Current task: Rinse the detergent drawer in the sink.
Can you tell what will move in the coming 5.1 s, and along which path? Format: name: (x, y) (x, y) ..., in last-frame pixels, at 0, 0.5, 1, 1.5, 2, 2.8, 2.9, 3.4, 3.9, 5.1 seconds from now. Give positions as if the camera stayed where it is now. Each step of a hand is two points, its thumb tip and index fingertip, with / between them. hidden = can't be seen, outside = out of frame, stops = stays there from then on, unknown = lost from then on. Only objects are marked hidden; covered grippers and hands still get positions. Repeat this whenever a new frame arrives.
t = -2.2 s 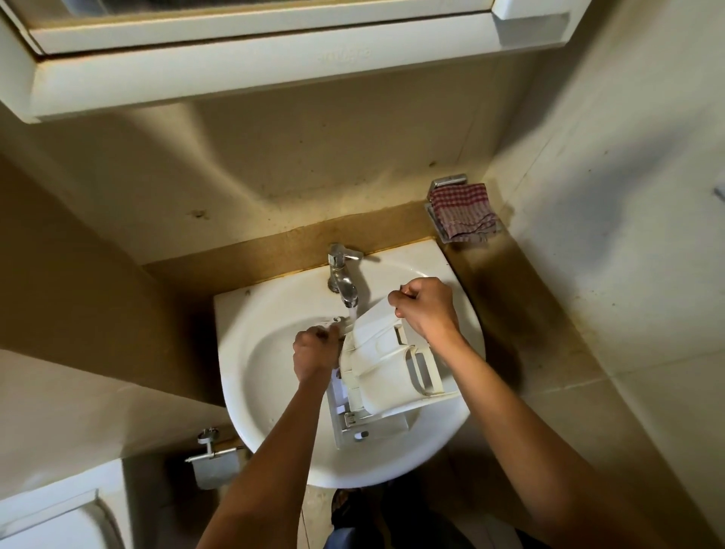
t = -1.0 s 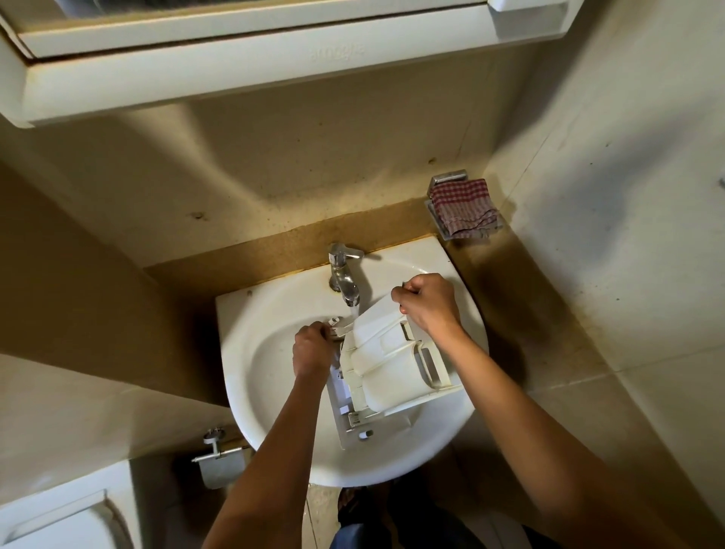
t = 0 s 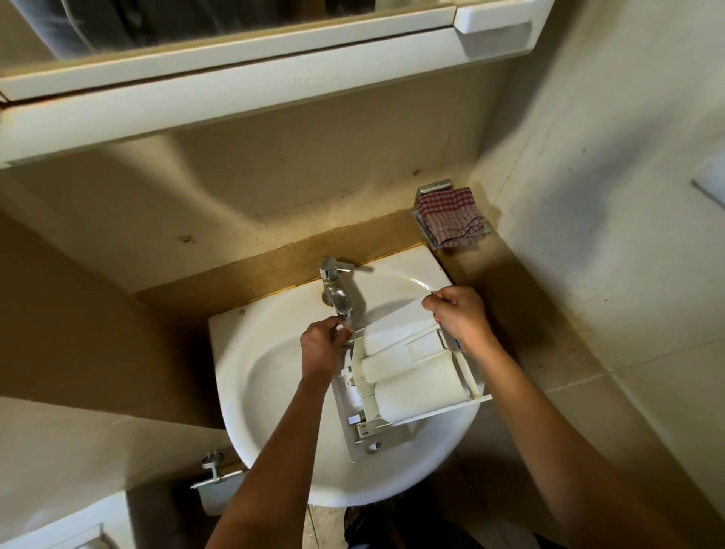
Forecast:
white plastic detergent drawer: (402, 374) (406, 372) (405, 370) (393, 371) (384, 373) (366, 368) (358, 370) (335, 379) (327, 385) (300, 354)
left hand: (346, 328)/(348, 329) (336, 326)/(344, 334) (350, 323)/(347, 329) (316, 335)/(334, 336) (320, 364)/(294, 335) (307, 377)/(303, 407) (302, 373)/(299, 405) (293, 352)/(292, 377) (280, 357)/(277, 383) (226, 400)/(231, 379)
right hand: (426, 303)/(433, 314) (432, 301)/(444, 312) (429, 301)/(441, 311) (410, 297)/(429, 307) (395, 300)/(413, 304) (395, 308)/(395, 317) (392, 318)/(384, 321) (369, 344)/(362, 340) (356, 359)/(354, 363) (343, 303)/(344, 323)

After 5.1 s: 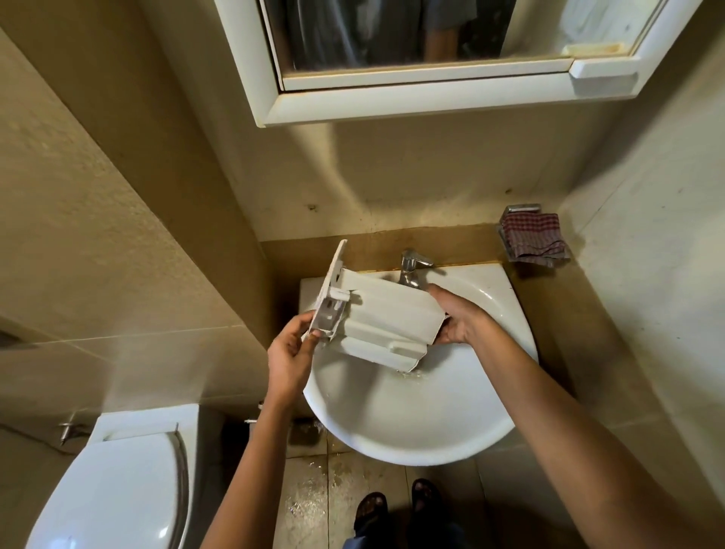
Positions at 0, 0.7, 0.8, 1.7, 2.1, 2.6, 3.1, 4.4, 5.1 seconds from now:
white plastic detergent drawer: (377, 315) (361, 328) (358, 336) (383, 357) (386, 355) (387, 352) (384, 335) (388, 331) (394, 333)
left hand: (318, 330)/(325, 315) (296, 308)/(329, 345) (308, 310)/(327, 345) (374, 364)/(385, 387) (395, 372)/(381, 402) (420, 377)/(401, 394) (420, 361)/(401, 371) (410, 365)/(414, 376) (410, 357)/(406, 367)
right hand: (420, 286)/(417, 304) (416, 338)/(414, 319) (417, 346)/(415, 324) (435, 334)/(440, 319) (424, 326)/(433, 323) (421, 322)/(413, 306) (420, 339)/(420, 331) (415, 349)/(407, 346) (429, 343)/(400, 320)

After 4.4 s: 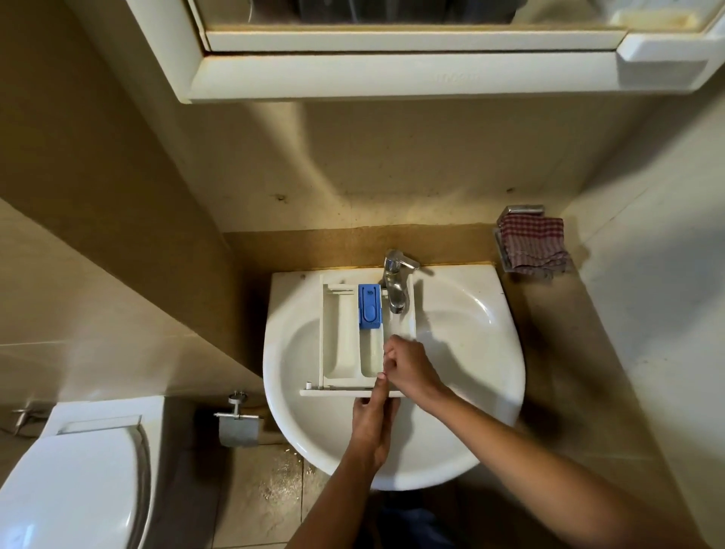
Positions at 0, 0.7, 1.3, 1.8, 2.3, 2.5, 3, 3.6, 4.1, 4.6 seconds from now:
white plastic detergent drawer: (365, 340) (370, 343) (374, 358) (378, 371) (374, 380) (383, 384) (395, 385) (386, 379) (394, 373) (394, 371)
left hand: (386, 380)/(390, 391) (386, 373)/(382, 380) (396, 401)/(397, 399) (400, 402)/(407, 408) (387, 389)/(401, 408) (387, 392)/(408, 416) (366, 392)/(407, 430) (401, 400)/(401, 422) (422, 414)/(423, 420) (424, 415)/(418, 410)
right hand: (392, 362)/(384, 357) (408, 356)/(379, 328) (415, 350)/(435, 331) (419, 370)/(417, 345) (421, 370)/(421, 355) (424, 372)/(432, 358) (414, 377)/(437, 357) (426, 385)/(422, 370) (433, 378)/(425, 353) (431, 374)/(426, 349)

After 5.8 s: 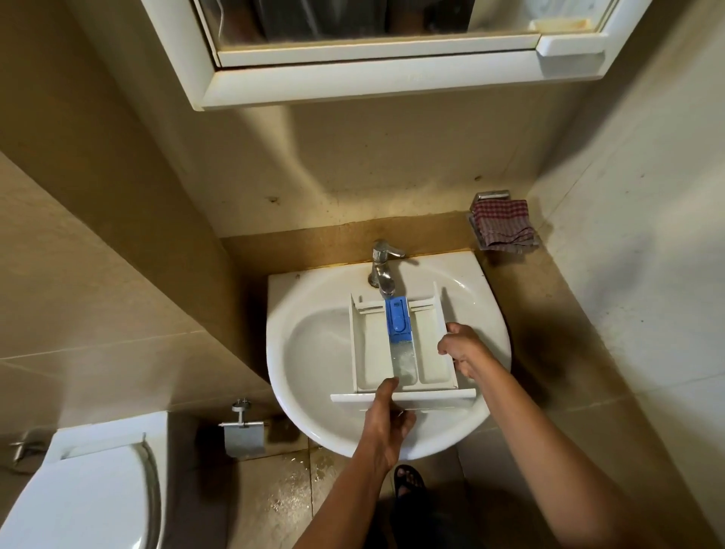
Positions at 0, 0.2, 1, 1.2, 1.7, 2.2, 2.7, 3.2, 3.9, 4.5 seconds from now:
white plastic detergent drawer: (401, 353) (414, 351) (415, 346) (414, 347) (375, 370) (361, 361) (355, 343) (380, 342) (402, 336) (417, 332)
left hand: (401, 380)/(405, 389) (408, 376)/(419, 387) (408, 375)/(414, 383) (407, 375)/(414, 384) (356, 367)/(361, 395) (338, 342)/(344, 356) (363, 336)/(356, 346) (312, 323)/(293, 321) (371, 322)/(376, 326) (391, 301)/(398, 294)
right hand: (445, 352)/(438, 335) (458, 351)/(449, 338) (455, 351)/(447, 328) (456, 353)/(448, 330) (415, 381)/(417, 367) (403, 370)/(400, 370) (413, 316)/(400, 323) (428, 290)/(436, 298) (418, 280)/(424, 294) (414, 272)/(419, 282)

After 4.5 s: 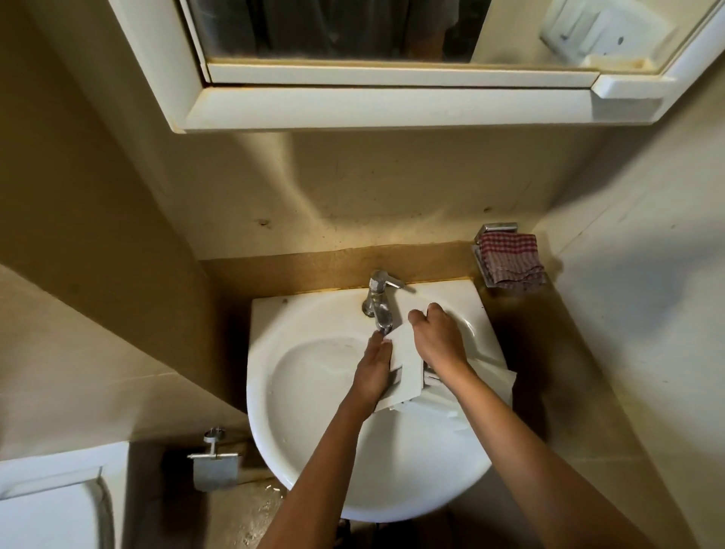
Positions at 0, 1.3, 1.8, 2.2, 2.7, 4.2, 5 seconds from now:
white plastic detergent drawer: (419, 376) (394, 396) (393, 397) (392, 400) (390, 403) (359, 396) (359, 393)
left hand: (391, 339)/(397, 330) (388, 332)/(385, 344) (380, 357)/(375, 338) (384, 357)/(370, 351) (380, 353)/(363, 355) (389, 370)/(388, 381) (389, 364)/(389, 375)
right hand: (418, 310)/(422, 320) (425, 331)/(428, 332) (418, 326)/(419, 339) (385, 336)/(395, 333) (377, 340)/(385, 335) (399, 352)/(381, 336) (404, 353)/(397, 335)

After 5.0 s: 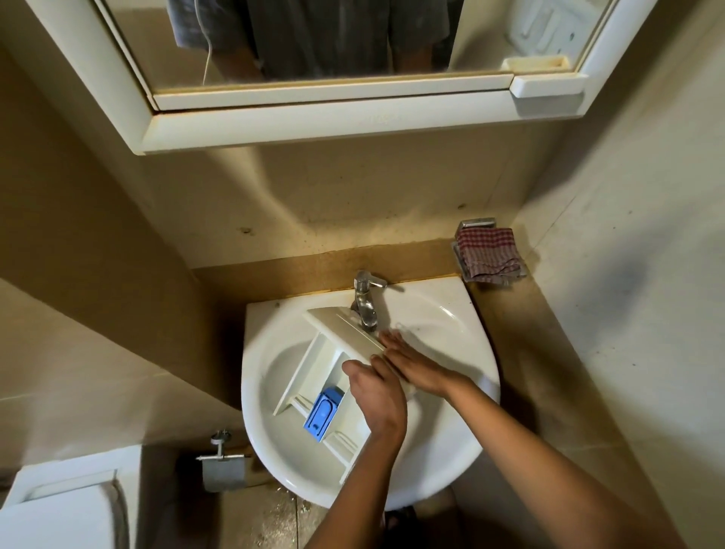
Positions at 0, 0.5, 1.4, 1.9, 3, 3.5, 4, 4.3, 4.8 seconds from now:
white plastic detergent drawer: (342, 388) (340, 393) (337, 392) (335, 393) (312, 378) (329, 427) (329, 422) (337, 413) (332, 409)
left hand: (368, 359)/(368, 369) (365, 358)/(373, 371) (359, 363)/(371, 376) (361, 376)/(375, 383) (294, 437)/(288, 396) (248, 373)/(270, 382) (302, 392)/(293, 383) (280, 387)/(317, 413) (281, 398)/(302, 412)
right hand: (386, 349)/(382, 332) (388, 366)/(381, 346) (383, 364)/(372, 344) (350, 363)/(359, 343) (347, 403)/(288, 359) (321, 383)/(270, 407) (301, 412)/(303, 416) (312, 412)/(313, 419) (356, 378)/(363, 359)

